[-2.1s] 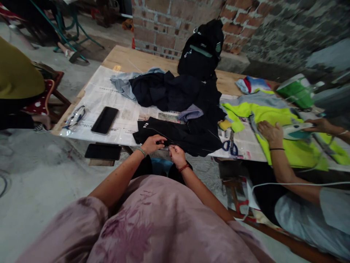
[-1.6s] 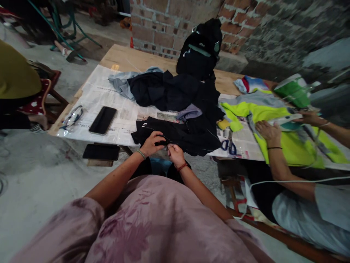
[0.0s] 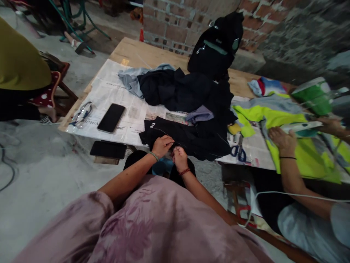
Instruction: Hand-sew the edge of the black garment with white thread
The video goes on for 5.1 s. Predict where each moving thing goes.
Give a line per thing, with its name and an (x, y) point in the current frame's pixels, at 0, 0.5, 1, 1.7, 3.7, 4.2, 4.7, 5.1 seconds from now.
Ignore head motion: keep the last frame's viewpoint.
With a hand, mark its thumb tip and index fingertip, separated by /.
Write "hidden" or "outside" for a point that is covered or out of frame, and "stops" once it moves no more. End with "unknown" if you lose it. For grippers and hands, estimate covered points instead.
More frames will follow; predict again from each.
sewing needle with white thread: (173, 149) (175, 145) (174, 146) (180, 152) hidden hidden hidden (179, 140)
right hand: (175, 148)/(174, 150) (175, 144)/(174, 147) (174, 147)/(172, 149) (183, 155)/(181, 157) (288, 132)/(274, 143) unknown

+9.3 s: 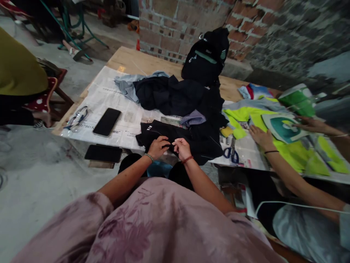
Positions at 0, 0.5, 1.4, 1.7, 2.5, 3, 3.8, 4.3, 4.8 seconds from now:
sewing needle with white thread: (172, 144) (173, 143) (173, 144) (172, 142) (178, 132) (214, 117) (177, 150) (186, 150) (186, 151)
left hand: (167, 146)/(170, 144) (168, 149)/(171, 150) (169, 148)/(171, 149) (169, 147)/(170, 148) (168, 148)/(170, 149) (168, 148)/(170, 148) (166, 147)/(169, 147) (154, 150)/(156, 149) (125, 156)/(127, 156)
right hand: (175, 139)/(176, 141) (174, 139)/(176, 141) (174, 139)/(176, 140) (176, 137)/(177, 140) (180, 133)/(177, 132) (218, 117)/(212, 114) (176, 159)/(173, 157) (188, 157)/(183, 155) (187, 157)/(184, 156)

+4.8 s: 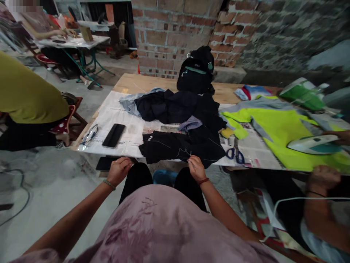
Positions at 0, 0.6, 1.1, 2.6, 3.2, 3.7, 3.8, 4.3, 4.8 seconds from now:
sewing needle with white thread: (188, 156) (188, 157) (189, 156) (180, 147) (176, 149) (175, 151) (176, 151) (179, 147) (178, 148)
left hand: (131, 164)/(133, 165) (166, 157)/(168, 154) (167, 159)/(169, 159) (167, 156)/(171, 155) stops
right hand: (190, 162)/(186, 161) (190, 160)/(186, 160) (190, 160)/(187, 160) (184, 149)/(180, 147) (179, 150)/(175, 150) (176, 151)/(175, 153) (177, 150)/(176, 153) (181, 146)/(180, 149) (179, 145)/(178, 149)

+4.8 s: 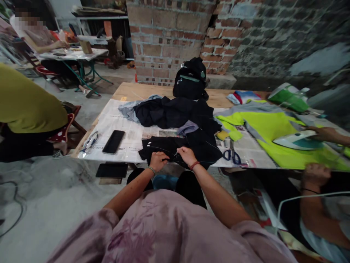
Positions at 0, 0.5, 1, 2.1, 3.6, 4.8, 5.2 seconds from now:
sewing needle with white thread: (177, 152) (174, 152) (174, 152) (172, 153) (169, 154) stops
right hand: (177, 149)/(177, 153) (174, 151)/(174, 155) (175, 150)/(174, 155) (172, 152)/(172, 157) stops

